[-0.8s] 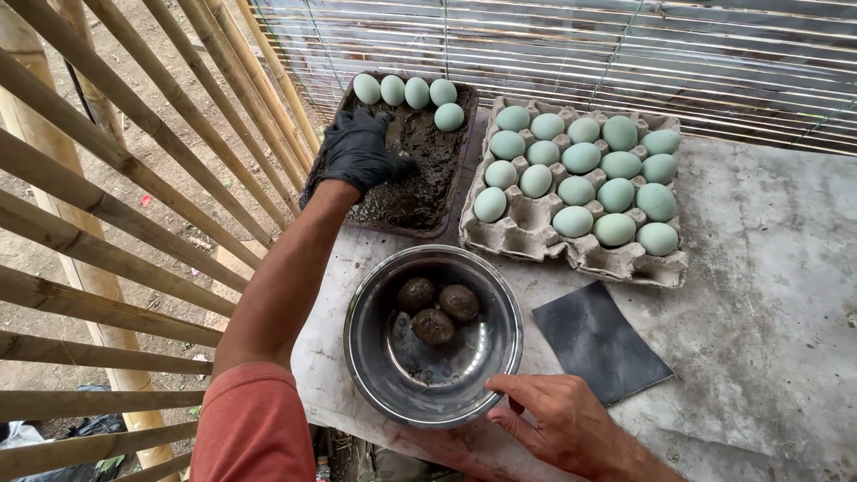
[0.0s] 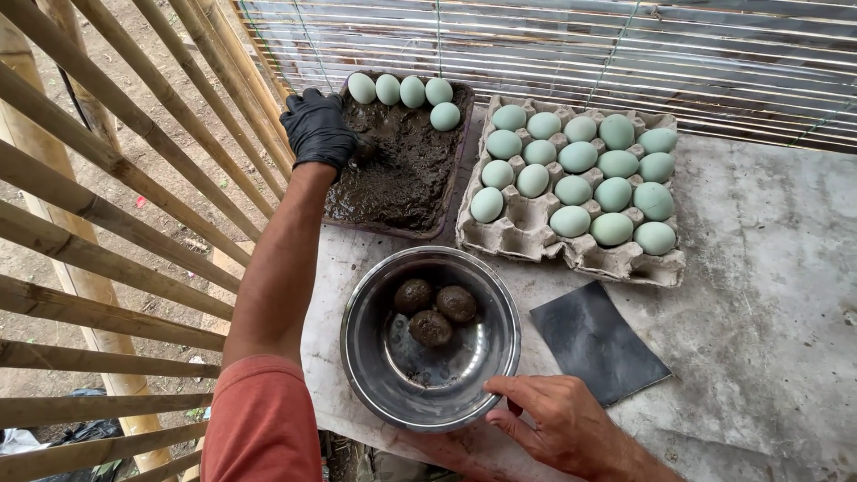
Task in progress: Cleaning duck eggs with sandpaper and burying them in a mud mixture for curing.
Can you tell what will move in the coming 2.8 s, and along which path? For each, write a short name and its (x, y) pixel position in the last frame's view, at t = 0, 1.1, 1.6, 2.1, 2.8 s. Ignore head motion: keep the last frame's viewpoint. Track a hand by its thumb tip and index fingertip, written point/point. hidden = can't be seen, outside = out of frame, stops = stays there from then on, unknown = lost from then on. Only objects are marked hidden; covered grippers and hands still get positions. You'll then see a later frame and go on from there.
mud-coated duck egg: (363, 149) (348, 148) (344, 143) (385, 130) (384, 147)
left hand: (370, 135)/(350, 97) (359, 167)/(337, 157) (365, 158)/(351, 149) (398, 144)/(384, 135) (374, 149)/(376, 142)

